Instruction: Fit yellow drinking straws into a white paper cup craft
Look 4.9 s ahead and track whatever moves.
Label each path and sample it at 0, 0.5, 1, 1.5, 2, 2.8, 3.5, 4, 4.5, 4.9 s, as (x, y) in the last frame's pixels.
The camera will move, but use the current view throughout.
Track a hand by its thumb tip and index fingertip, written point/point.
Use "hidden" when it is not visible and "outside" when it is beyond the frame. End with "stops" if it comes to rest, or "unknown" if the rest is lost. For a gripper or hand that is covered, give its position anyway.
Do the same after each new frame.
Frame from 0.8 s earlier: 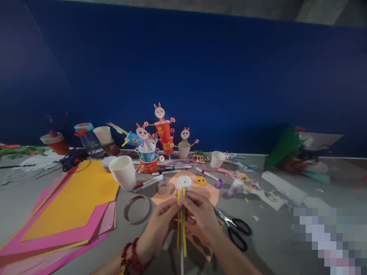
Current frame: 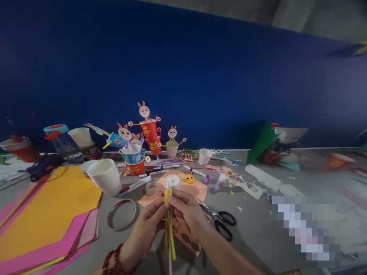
bunch of yellow and pink straws: (169, 224) (171, 229) (167, 231) (166, 232) (166, 232) (166, 230) (164, 225) (167, 231) (144, 231) (107, 232)
small clear tape roll: (151, 189) (151, 189) (151, 189) (151, 189) (151, 189) (151, 189) (151, 189) (151, 189) (152, 201) (153, 219)
left hand: (174, 205)/(176, 207) (178, 209)/(179, 214) (178, 209)/(180, 212) (177, 208)/(177, 215) (175, 207)/(176, 216) (175, 207)/(175, 217) (172, 204)/(173, 216) (171, 220)/(172, 237) (148, 226)/(154, 244) (120, 208)/(127, 220)
right hand: (167, 197)/(162, 200) (168, 195)/(168, 204) (168, 193)/(171, 205) (165, 198)/(167, 209) (166, 197)/(164, 205) (167, 197)/(165, 205) (179, 182)/(176, 182) (167, 178)/(165, 182) unknown

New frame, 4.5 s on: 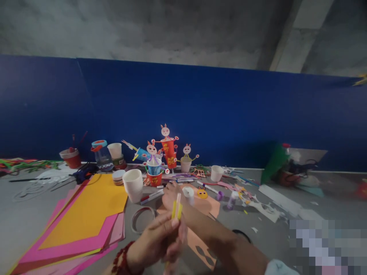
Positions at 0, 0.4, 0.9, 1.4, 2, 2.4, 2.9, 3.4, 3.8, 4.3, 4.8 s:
bunch of yellow and pink straws: (174, 223) (147, 221) (181, 238) (180, 243) (182, 240) (178, 244) (177, 244) (174, 245) (175, 247) stops
small clear tape roll: (174, 207) (178, 218) (200, 231) (203, 236) (200, 238) (200, 240) (198, 237) (195, 237) (196, 239) stops
left hand: (178, 218)/(181, 236) (155, 204)/(159, 215) (191, 229)/(197, 237) (188, 228)/(192, 243) (189, 237)/(196, 244) (185, 231)/(190, 247) (184, 234)/(195, 239) (183, 230)/(191, 231) (183, 228)/(188, 240) (182, 226)/(189, 240) (182, 224)/(189, 238)

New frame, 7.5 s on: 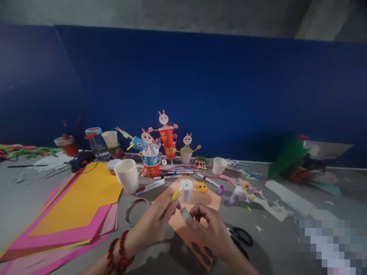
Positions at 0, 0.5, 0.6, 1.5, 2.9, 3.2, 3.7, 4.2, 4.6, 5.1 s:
bunch of yellow and pink straws: hidden (171, 207) (170, 208) (172, 214) (169, 222) (167, 227) (179, 238) (175, 236) (180, 236) (177, 231)
small clear tape roll: (188, 218) (189, 221) (189, 221) (190, 222) hidden hidden hidden hidden (202, 253) (203, 254)
right hand: (188, 218)/(192, 225) (190, 221)/(195, 228) (190, 220)/(195, 228) (188, 220)/(190, 214) (199, 216)/(200, 224) (200, 223)/(203, 233) (197, 233)/(201, 243) (199, 239)/(205, 253) (206, 258)/(207, 264) (201, 243)/(205, 242)

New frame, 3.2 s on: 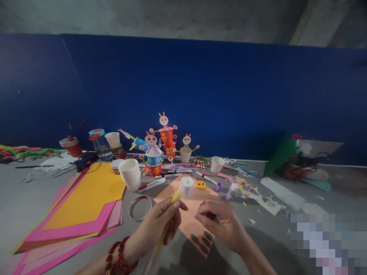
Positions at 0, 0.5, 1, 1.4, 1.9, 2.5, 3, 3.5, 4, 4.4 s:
bunch of yellow and pink straws: (168, 219) (179, 228) (176, 226) (180, 225) (177, 221) (175, 221) (171, 219) (183, 224) (187, 219) (188, 222)
small clear tape roll: hidden hidden hidden (199, 237) (199, 239) (200, 242) (211, 245) (207, 241) (208, 240) (210, 243)
left hand: (181, 201)/(185, 209) (191, 218)/(192, 230) (187, 214)/(191, 221) (191, 221)/(197, 220) (189, 221)/(185, 231) (185, 222)/(182, 234) (181, 214)/(186, 218) (192, 222)/(189, 236) (195, 222)/(193, 234) (197, 225)/(193, 237)
right hand: (198, 215)/(201, 224) (195, 222)/(198, 231) (196, 227)/(201, 238) (201, 240)/(203, 246) (198, 230)/(202, 231) (191, 231)/(190, 232) (197, 223)/(197, 230) (193, 220)/(192, 226) (192, 218)/(192, 224) (194, 220)/(195, 225)

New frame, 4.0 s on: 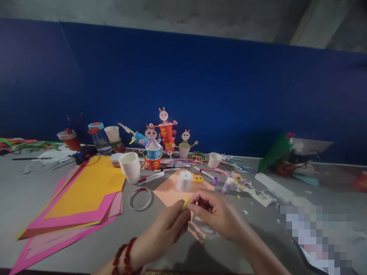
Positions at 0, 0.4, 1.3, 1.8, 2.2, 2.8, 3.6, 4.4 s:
bunch of yellow and pink straws: (185, 207) (185, 209) (187, 207) (187, 206) (185, 211) (180, 224) (186, 212) (187, 218)
left hand: (192, 209)/(190, 220) (194, 211)/(190, 222) (190, 208)/(190, 225) (191, 206)/(188, 226) (187, 208)/(186, 229) (189, 210)/(189, 229) (187, 210)/(188, 230) (193, 217)/(189, 237)
right hand: (189, 206)/(189, 211) (191, 207)/(192, 212) (192, 207)/(193, 211) (191, 208)/(193, 198) (192, 212)/(191, 202) (193, 214)/(194, 212) (193, 208)/(187, 194) (194, 216)/(190, 219)

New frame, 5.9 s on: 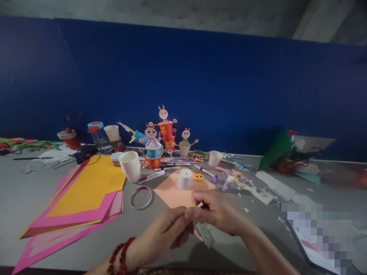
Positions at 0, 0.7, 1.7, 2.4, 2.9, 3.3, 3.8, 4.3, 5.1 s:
bunch of yellow and pink straws: (192, 212) (180, 216) (184, 195) (179, 201) (180, 202) (178, 199) (184, 208) (186, 206) (179, 196)
small clear tape roll: (204, 233) (199, 224) (186, 213) (177, 218) (178, 220) (183, 215) (188, 232) (185, 229) (165, 192)
left hand: (193, 212)/(191, 234) (187, 216)/(188, 208) (180, 201)/(186, 195) (182, 209)/(183, 225) (178, 219)/(182, 207) (177, 212)/(182, 201) (186, 219)/(198, 220) (188, 216)/(197, 224) (160, 169)/(173, 178)
right hand: (185, 211)/(203, 215) (187, 201)/(201, 210) (187, 185)/(195, 201) (193, 199)/(192, 197) (177, 241)/(181, 217) (185, 233)/(182, 223) (189, 203)/(190, 202) (183, 197)/(187, 205) (174, 178)/(179, 187)

